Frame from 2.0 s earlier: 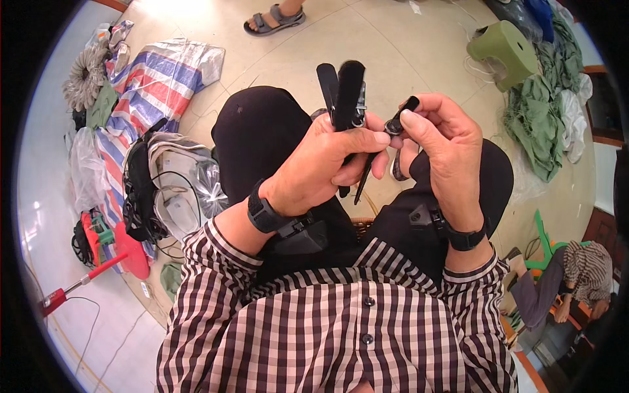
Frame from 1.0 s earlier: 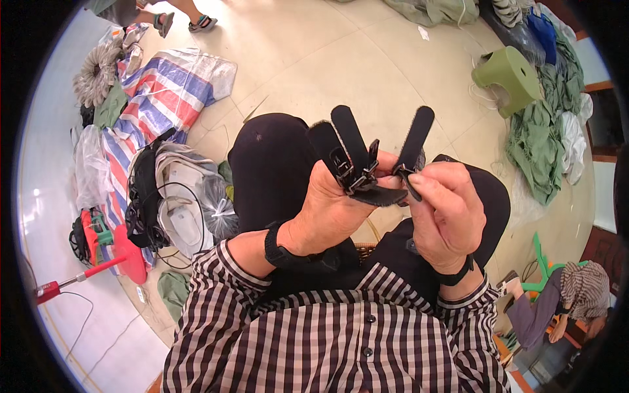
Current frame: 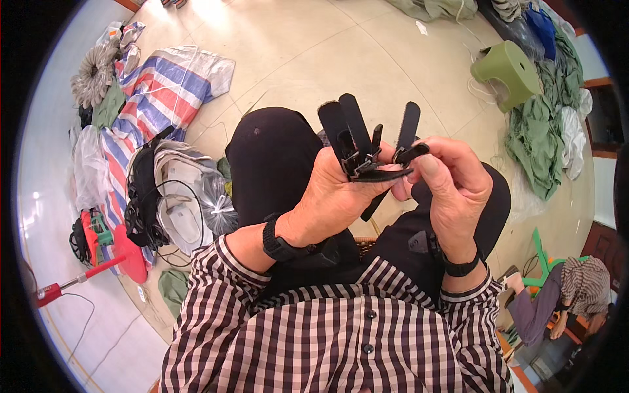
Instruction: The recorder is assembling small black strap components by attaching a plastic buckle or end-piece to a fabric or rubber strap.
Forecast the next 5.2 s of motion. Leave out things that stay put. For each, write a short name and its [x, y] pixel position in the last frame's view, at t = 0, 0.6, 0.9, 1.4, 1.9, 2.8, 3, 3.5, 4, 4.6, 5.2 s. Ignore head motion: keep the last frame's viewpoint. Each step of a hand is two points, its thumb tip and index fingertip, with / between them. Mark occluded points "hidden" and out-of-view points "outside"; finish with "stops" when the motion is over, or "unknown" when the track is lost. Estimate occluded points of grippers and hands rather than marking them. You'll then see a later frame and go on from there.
bunch of black buckled straps: [356, 155] [345, 173] [346, 180] [352, 184] [356, 187] [352, 204] [354, 204] [355, 184] [353, 173] [358, 192] [355, 162]
black strap with buckle: [403, 154] [396, 157] [394, 158] [390, 154] [392, 157] [399, 169] [399, 164] [406, 171] [403, 176] [405, 181] [403, 155]
left hand: [398, 170]/[406, 162] [387, 170]/[392, 155] [389, 172]/[388, 149] [377, 164]/[377, 153] [385, 170]/[383, 157] [382, 194]/[387, 168] [383, 189]/[390, 162] [397, 187]/[397, 185] [395, 192]/[399, 181] [399, 198]/[408, 187] [398, 177]/[400, 172]
right hand: [424, 160]/[421, 147] [398, 185]/[405, 170] [408, 172]/[405, 172] [407, 163]/[402, 161] [413, 157]/[407, 155] [390, 177]/[403, 160] [406, 165]/[408, 161] [417, 149]/[419, 160] [410, 158]/[417, 166] [416, 151]/[418, 162] [431, 140]/[407, 144]

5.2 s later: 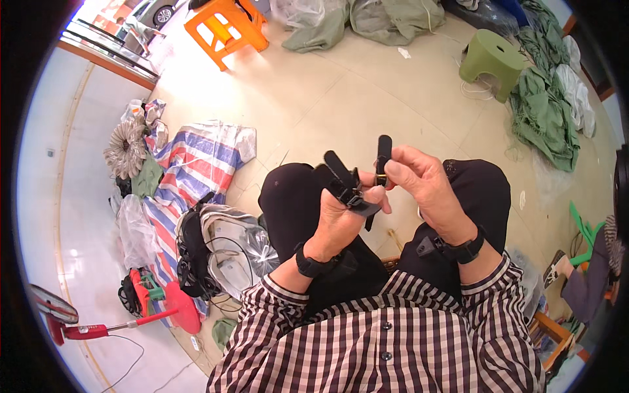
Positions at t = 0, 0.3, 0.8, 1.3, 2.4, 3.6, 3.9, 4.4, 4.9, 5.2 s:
bunch of black buckled straps: [347, 190] [370, 192] [386, 163] [367, 120] [373, 131] [415, 132] [558, 175] [538, 318] [510, 315] [508, 307]
black strap with buckle: [381, 174] [397, 168] [411, 158] [394, 113] [388, 126] hidden hidden hidden hidden hidden
left hand: [383, 192]/[386, 188] [393, 184]/[391, 187] [415, 172]/[417, 178] [395, 118]/[400, 123] [393, 128]/[404, 137] [400, 118]/[417, 119] [374, 122]/[384, 113] [369, 157]/[376, 146] [368, 149]/[376, 137] [371, 150]/[378, 137]
right hand: [396, 155]/[384, 165] [394, 156]/[403, 171] [414, 142]/[406, 142] [422, 133]/[416, 134] [387, 152]/[375, 163] [409, 162]/[402, 176] [550, 166]/[547, 174] [537, 314]/[536, 311] [503, 309]/[501, 306] [500, 303]/[498, 300]

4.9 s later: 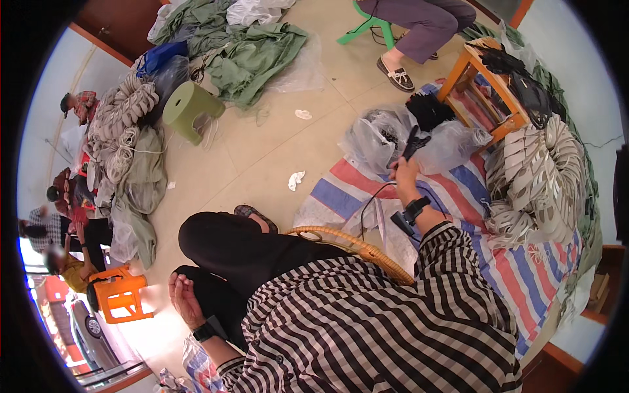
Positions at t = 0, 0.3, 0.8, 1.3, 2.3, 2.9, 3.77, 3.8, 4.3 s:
bunch of black buckled straps: [413, 146] [400, 151] [392, 145] [391, 144] [382, 155] [349, 190] [401, 161] [401, 160] [434, 142]
right hand: [401, 156]/[398, 158] [390, 162]/[387, 163] [383, 157]/[380, 159] [381, 155]/[377, 156] [372, 172]/[368, 173] [346, 205]/[345, 210] [393, 166]/[389, 168] [393, 166]/[389, 168] [426, 145]/[421, 145]

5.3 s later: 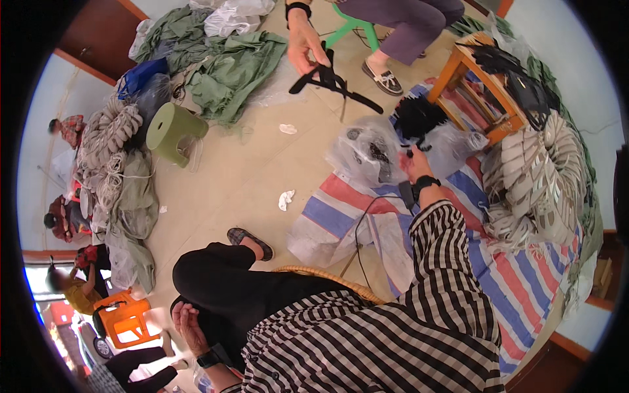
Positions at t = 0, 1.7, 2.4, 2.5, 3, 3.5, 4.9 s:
bunch of plain black straps: hidden [283, 216] [257, 267] [256, 272] [238, 245] [251, 245] [191, 270]
left hand: [183, 310]/[180, 302] [211, 309]/[197, 291] [261, 275]/[256, 256] [262, 273]/[258, 268] [254, 251]/[265, 245] [264, 256]/[270, 256] [210, 276]/[214, 272]
right hand: [414, 145]/[407, 149] [281, 230]/[283, 233] [262, 279]/[260, 265] [250, 269]/[254, 261] [290, 156]/[276, 177] [263, 167]/[257, 182] [341, 220]/[342, 218]

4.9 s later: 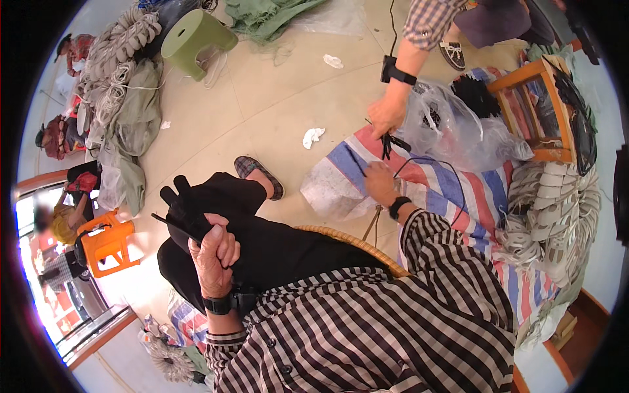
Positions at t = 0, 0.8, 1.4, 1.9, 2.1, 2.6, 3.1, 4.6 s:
bunch of plain black straps: [192, 216] [182, 230] [219, 207] [201, 216] [186, 228] [179, 270] [174, 286] [192, 310]
plain black strap: [356, 162] [314, 164] [208, 251] hidden hidden hidden hidden hidden
plain black strap: hidden [330, 146] [330, 146] [330, 146] [330, 124] [177, 268] [166, 316] hidden
left hand: [216, 226]/[222, 221] [205, 236]/[214, 231] [244, 212]/[246, 200] [224, 222]/[236, 219] [208, 237]/[220, 230] [193, 271]/[197, 261] [183, 282]/[189, 284] [206, 306]/[202, 301]
right hand: [365, 176]/[367, 174] [323, 186]/[330, 186] [287, 216]/[294, 207] [355, 149]/[327, 152] [347, 106]/[328, 119] [228, 237]/[236, 241] [197, 292]/[210, 296] [288, 103]/[291, 110]

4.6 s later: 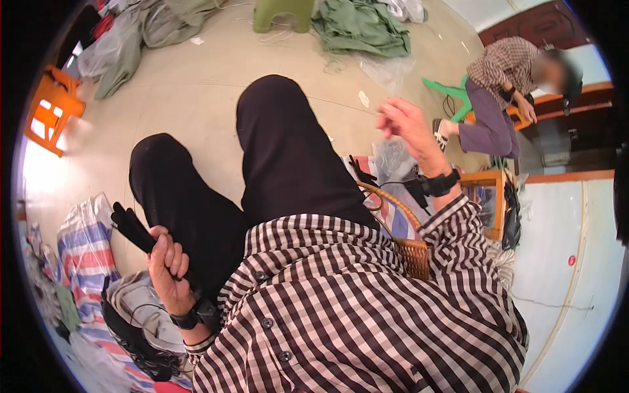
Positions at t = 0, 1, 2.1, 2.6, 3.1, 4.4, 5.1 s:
bunch of plain black straps: [140, 234] [130, 217] [148, 218] [150, 221] [163, 222] [108, 155] [94, 202]
small dark buckles: hidden hidden hidden hidden hidden [143, 190] [173, 237]
left hand: [163, 238]/[159, 229] [146, 223]/[146, 220] [178, 220]/[175, 222] [176, 217]/[175, 221] [190, 218]/[189, 222] [115, 167]/[124, 164] [94, 218]/[103, 210]
right hand: [386, 108]/[379, 113] [405, 188]/[409, 187] [394, 178]/[394, 181] [377, 166]/[376, 171] [415, 178]/[416, 185] [133, 194]/[138, 194] [168, 244]/[171, 242]

